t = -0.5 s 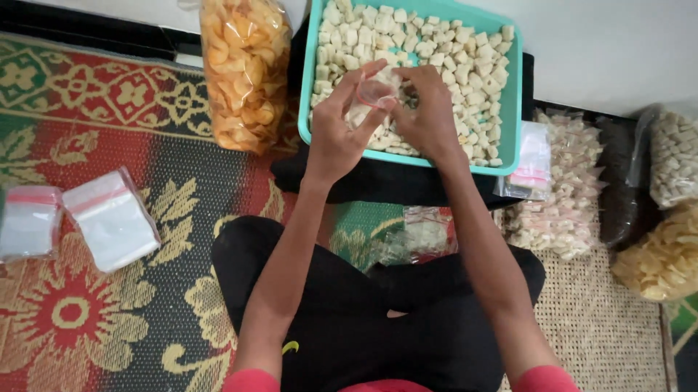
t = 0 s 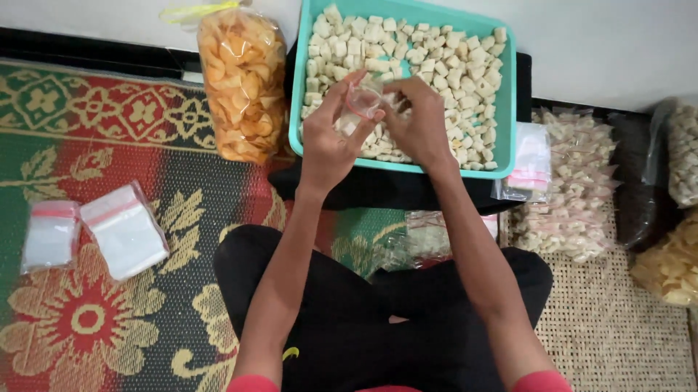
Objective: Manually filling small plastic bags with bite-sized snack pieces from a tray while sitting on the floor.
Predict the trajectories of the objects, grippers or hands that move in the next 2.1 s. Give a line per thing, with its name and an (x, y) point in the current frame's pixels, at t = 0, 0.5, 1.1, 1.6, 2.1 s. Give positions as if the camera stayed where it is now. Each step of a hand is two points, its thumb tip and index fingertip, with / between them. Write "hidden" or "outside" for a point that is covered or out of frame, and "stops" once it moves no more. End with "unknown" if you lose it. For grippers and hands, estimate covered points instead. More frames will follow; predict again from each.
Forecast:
left hand: (382, 120)/(362, 73) (387, 126)/(367, 76) (370, 112)/(356, 73) (378, 128)/(365, 78) (385, 124)/(372, 88)
right hand: (383, 107)/(386, 91) (386, 98)/(390, 74) (385, 124)/(382, 104) (397, 135)/(388, 113) (390, 128)/(393, 117)

